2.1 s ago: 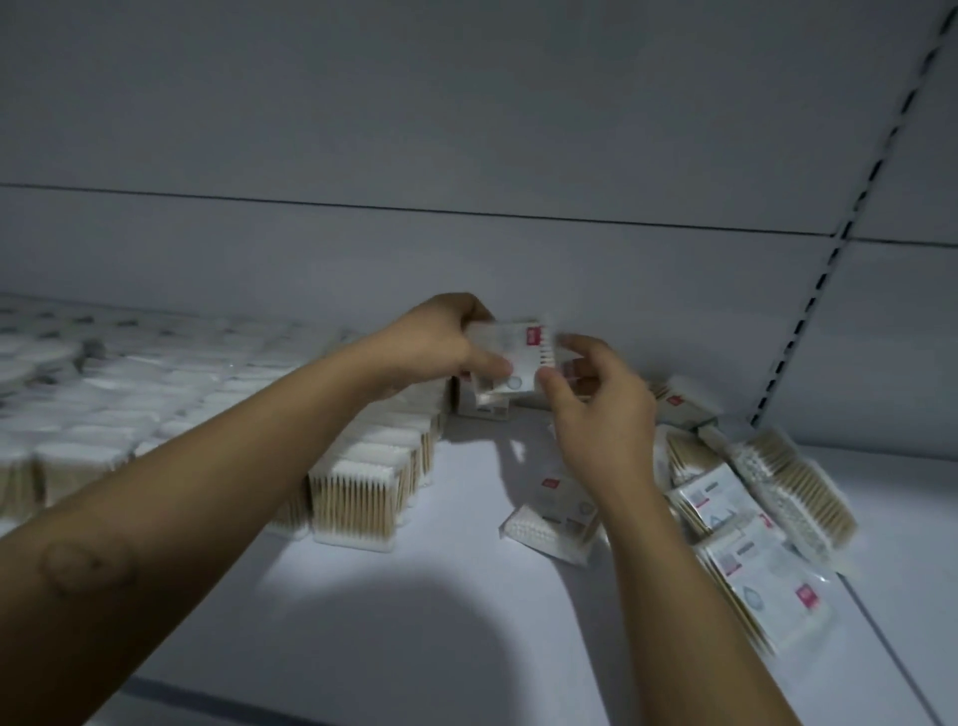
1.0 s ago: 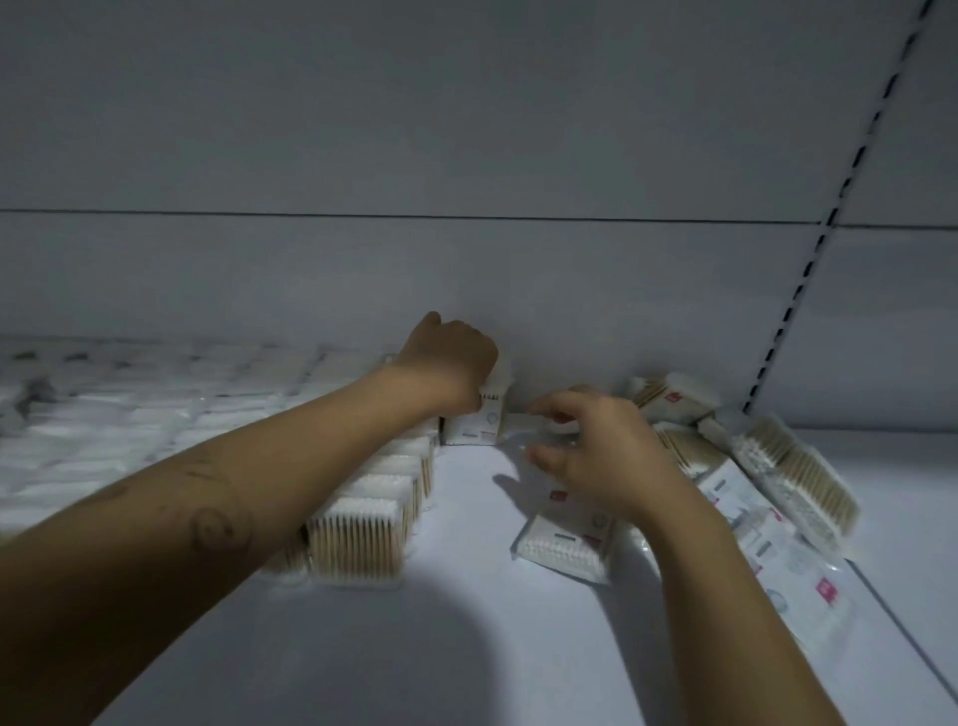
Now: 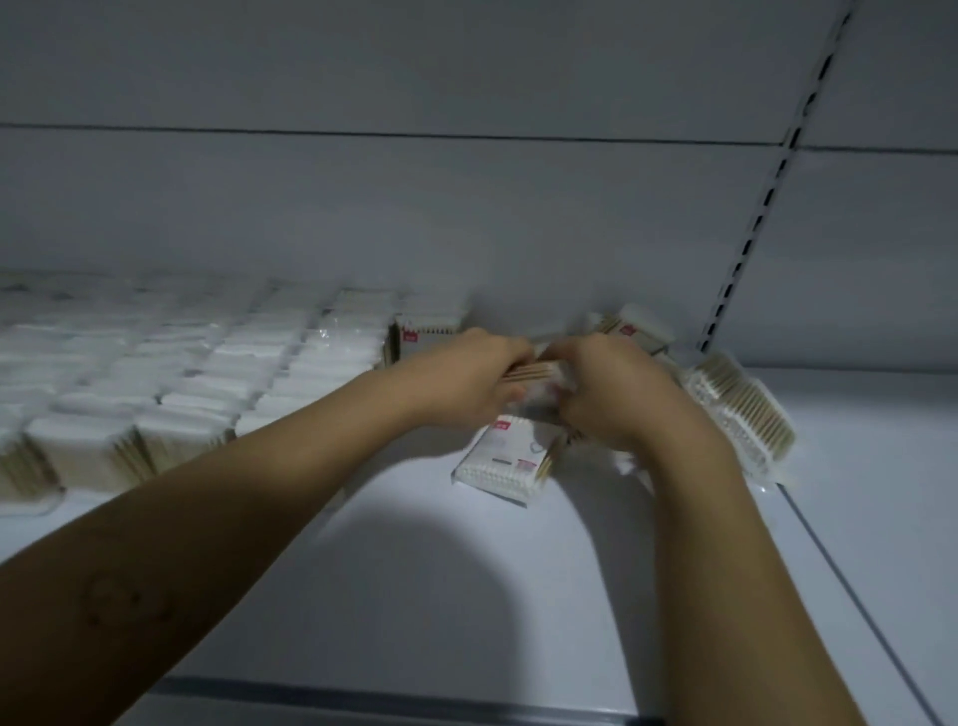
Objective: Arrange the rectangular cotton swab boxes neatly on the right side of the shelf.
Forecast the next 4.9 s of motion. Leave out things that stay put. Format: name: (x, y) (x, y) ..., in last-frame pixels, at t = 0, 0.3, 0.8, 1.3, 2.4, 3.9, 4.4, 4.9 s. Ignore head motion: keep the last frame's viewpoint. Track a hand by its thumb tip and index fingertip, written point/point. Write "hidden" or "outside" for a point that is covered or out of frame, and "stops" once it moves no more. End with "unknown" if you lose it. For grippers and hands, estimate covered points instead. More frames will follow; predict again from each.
cotton swab pack: (536, 380) (514, 332) (424, 366) (427, 357) (400, 366) hidden hidden hidden
cotton swab pack: (509, 458) (509, 458) (509, 458) (509, 458) (514, 450) (416, 374) stops
cotton swab pack: hidden hidden hidden hidden hidden (588, 428) (569, 430) (548, 424)
left hand: (527, 391)/(524, 378) (492, 346)/(498, 302) (433, 331)/(440, 310) (418, 322)/(427, 329) (517, 467)/(486, 405) (557, 440)/(550, 385) (582, 441)/(576, 419) (527, 349)/(542, 406)
right hand: (542, 392)/(530, 355) (524, 333)/(537, 303) (472, 376)/(471, 329) (465, 382)/(458, 336) (525, 446)/(548, 414) (596, 330)/(597, 304) (594, 419)/(586, 392) (559, 413)/(569, 370)

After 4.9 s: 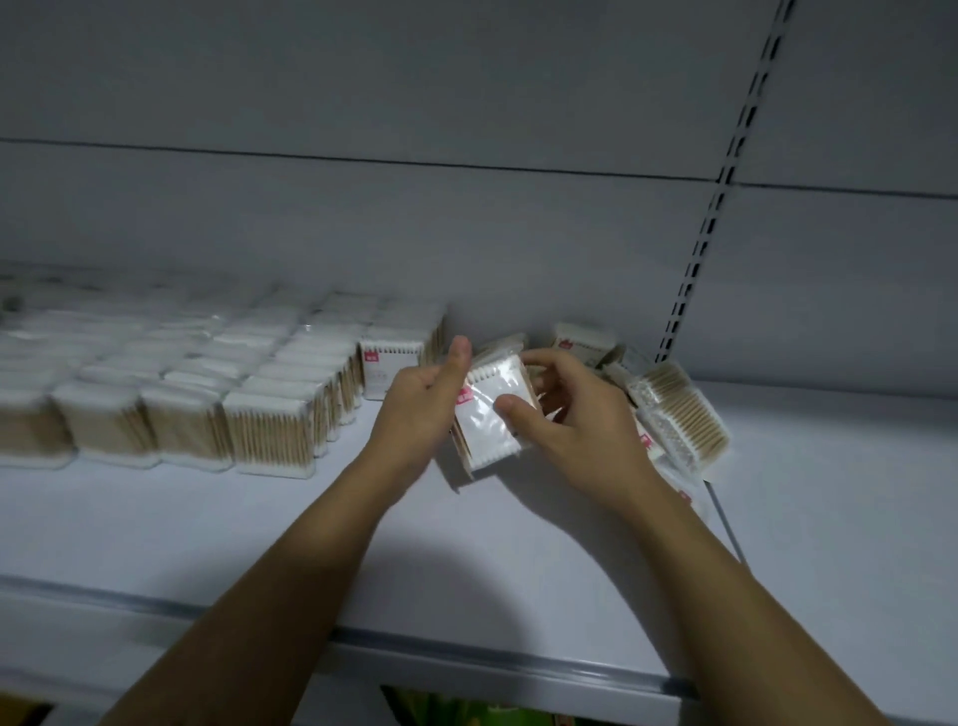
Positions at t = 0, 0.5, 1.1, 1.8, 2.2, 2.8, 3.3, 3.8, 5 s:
cotton swab pack: (493, 412) (431, 387) (401, 385) (392, 380) (392, 380) (392, 380) hidden hidden hidden
cotton swab pack: (686, 491) (686, 491) (686, 491) (621, 484) (571, 426) (408, 395) (380, 392) stops
cotton swab pack: (609, 432) (609, 432) (609, 432) (609, 432) (609, 432) (609, 432) (609, 432) (600, 429) (413, 395)
left hand: (468, 342)/(489, 396) (412, 441)/(407, 428) (394, 443)/(392, 382) (626, 508)/(615, 461) (526, 431)/(529, 388) (384, 462)/(387, 428) (396, 460)/(380, 397) (535, 452)/(540, 394) (382, 469)/(376, 421)
right hand: (497, 399)/(509, 364) (431, 373)/(444, 346) (405, 405)/(422, 359) (627, 492)/(631, 453) (606, 465)/(653, 409) (413, 382)/(414, 364) (392, 396)/(388, 349) (574, 474)/(595, 438) (415, 398)/(423, 367)

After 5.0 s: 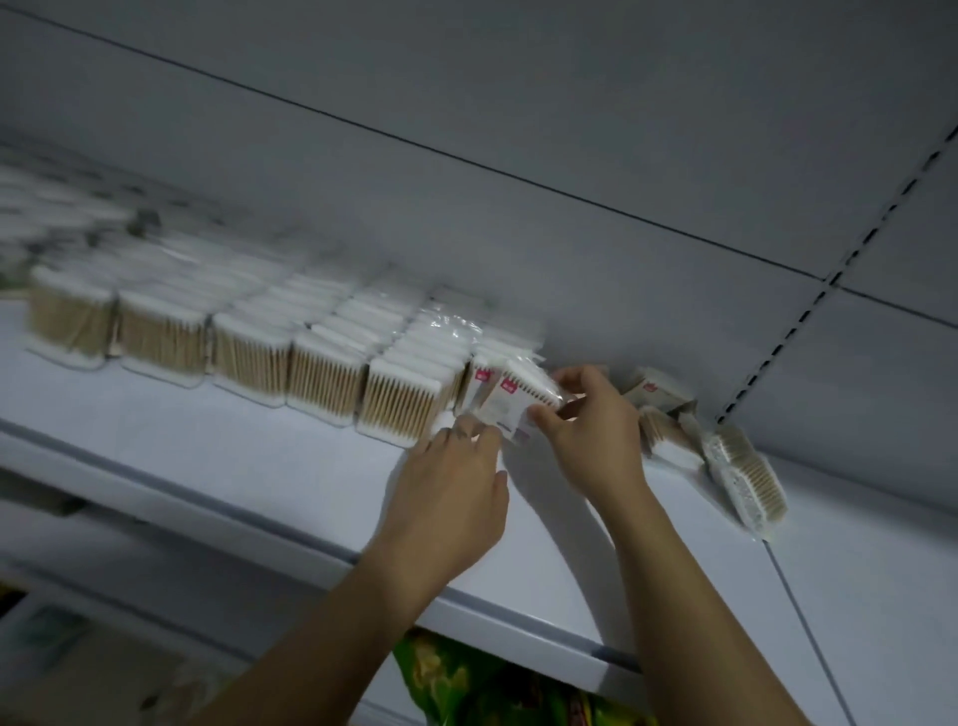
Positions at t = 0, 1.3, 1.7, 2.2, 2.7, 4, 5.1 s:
cotton swab pack: (516, 398) (482, 403) (482, 403) (482, 403) (482, 403) hidden hidden
cotton swab pack: (669, 439) (661, 432) (641, 465) (635, 467) (514, 415) (497, 410) (497, 410)
cotton swab pack: (756, 491) (756, 491) (756, 491) (756, 491) (756, 491) (758, 478) (543, 432)
left hand: (506, 460)/(503, 416) (615, 479)/(619, 452) (601, 471)/(607, 446) (637, 459)/(623, 439) (506, 459)/(502, 445) (685, 484)/(685, 448) (516, 452)/(493, 384)
right hand: (536, 403)/(552, 377) (640, 466)/(657, 422) (614, 482)/(638, 458) (665, 443)/(646, 433) (536, 400)/(531, 383) (726, 508)/(766, 481) (566, 431)/(577, 409)

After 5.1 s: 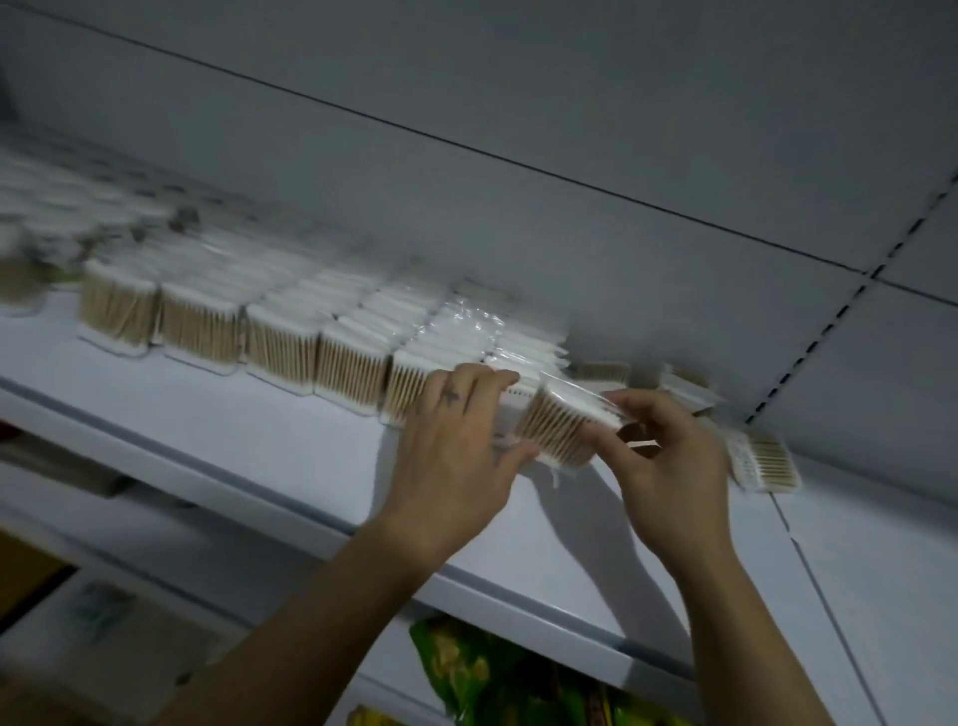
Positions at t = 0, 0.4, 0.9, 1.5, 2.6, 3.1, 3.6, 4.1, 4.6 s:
cotton swab pack: (564, 424) (497, 418) stops
cotton swab pack: (600, 376) (600, 376) (600, 376) (600, 376) (633, 383) (664, 335) (608, 344) (616, 331) (616, 331)
cotton swab pack: (634, 415) (634, 415) (634, 415) (652, 406) (640, 413) (655, 416) (648, 413) (647, 411) (669, 356)
left hand: (537, 443)/(515, 374) (461, 450)/(450, 403) (463, 455)/(456, 421) (640, 421)/(659, 396) (617, 373)/(612, 375) (642, 386)/(613, 356) (648, 417)/(626, 400) (654, 436)/(626, 397) (607, 323)/(641, 354)
right hand: (587, 423)/(599, 400) (513, 412)/(523, 396) (509, 412)/(527, 380) (651, 415)/(649, 387) (656, 398)/(641, 361) (667, 317)/(670, 310) (603, 321)/(611, 322) (624, 327)/(628, 308) (636, 357)/(634, 340)

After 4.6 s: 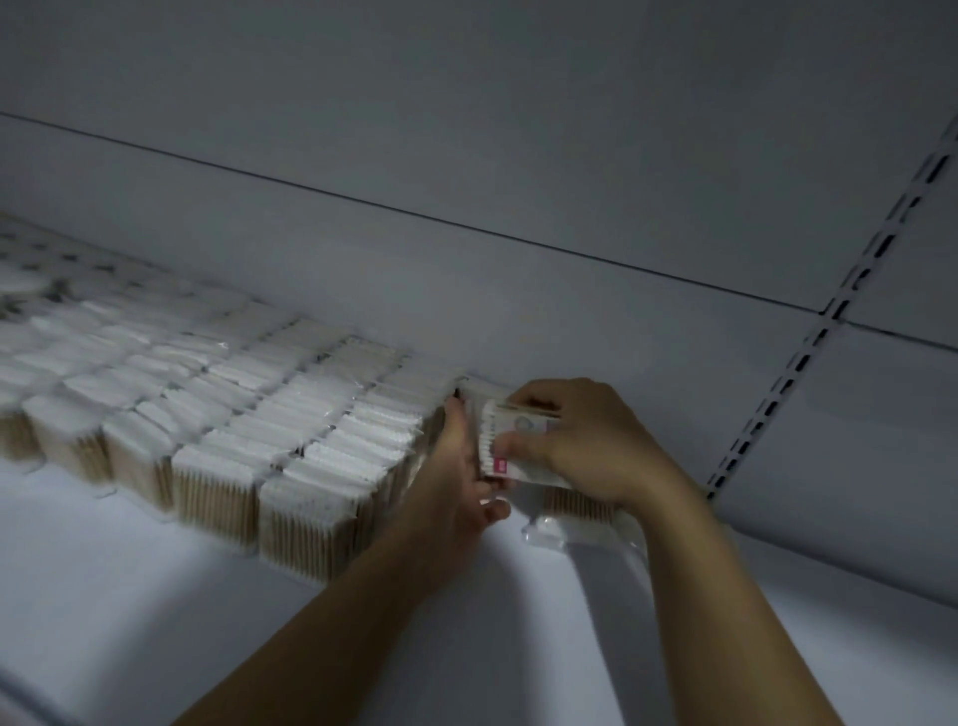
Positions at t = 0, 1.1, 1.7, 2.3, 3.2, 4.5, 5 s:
cotton swab pack: (522, 445) (487, 429) (484, 429) (484, 429) hidden hidden hidden
cotton swab pack: (575, 516) (575, 516) (575, 516) (559, 489) (473, 435) (473, 435) hidden
cotton swab pack: (607, 458) (607, 458) (607, 458) (599, 467) (585, 480) (514, 468) (450, 456)
left hand: (469, 393)/(524, 429) (505, 511)/(489, 488) (578, 573)/(551, 497) (524, 458)/(528, 451) (534, 504)/(527, 466) (487, 502)/(482, 481) (482, 501)/(487, 473)
right hand: (494, 441)/(500, 416) (507, 421)/(520, 416) (574, 399)/(580, 363) (574, 484)/(572, 451) (577, 453)/(588, 415) (538, 460)/(546, 436) (497, 453)/(503, 397)

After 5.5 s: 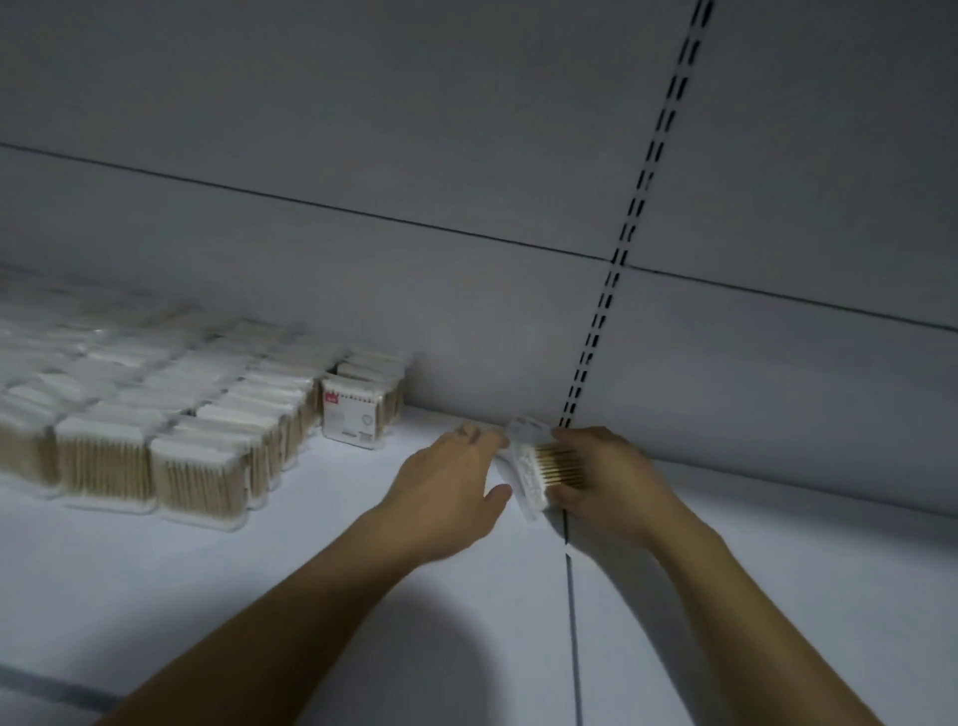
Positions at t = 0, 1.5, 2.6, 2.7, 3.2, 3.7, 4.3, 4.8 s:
cotton swab pack: (551, 472) (355, 422) (344, 415) (344, 415) (344, 415) (344, 415) (344, 415) hidden
cotton swab pack: (525, 436) (525, 436) (490, 463) (473, 466) (469, 462) (446, 449) (364, 440) (338, 429)
left hand: (513, 472)/(510, 422) (357, 501)/(344, 432) (498, 490)/(485, 425) (492, 486)/(475, 432) (442, 468)/(460, 405) (455, 456)/(443, 436) (241, 482)/(226, 421) (251, 514)/(230, 426)
right hand: (551, 489)/(550, 428) (367, 427)/(385, 426) (514, 482)/(505, 437) (505, 492)/(485, 448) (488, 473)/(496, 432) (452, 483)/(448, 463) (369, 437)/(394, 421) (330, 459)/(383, 412)

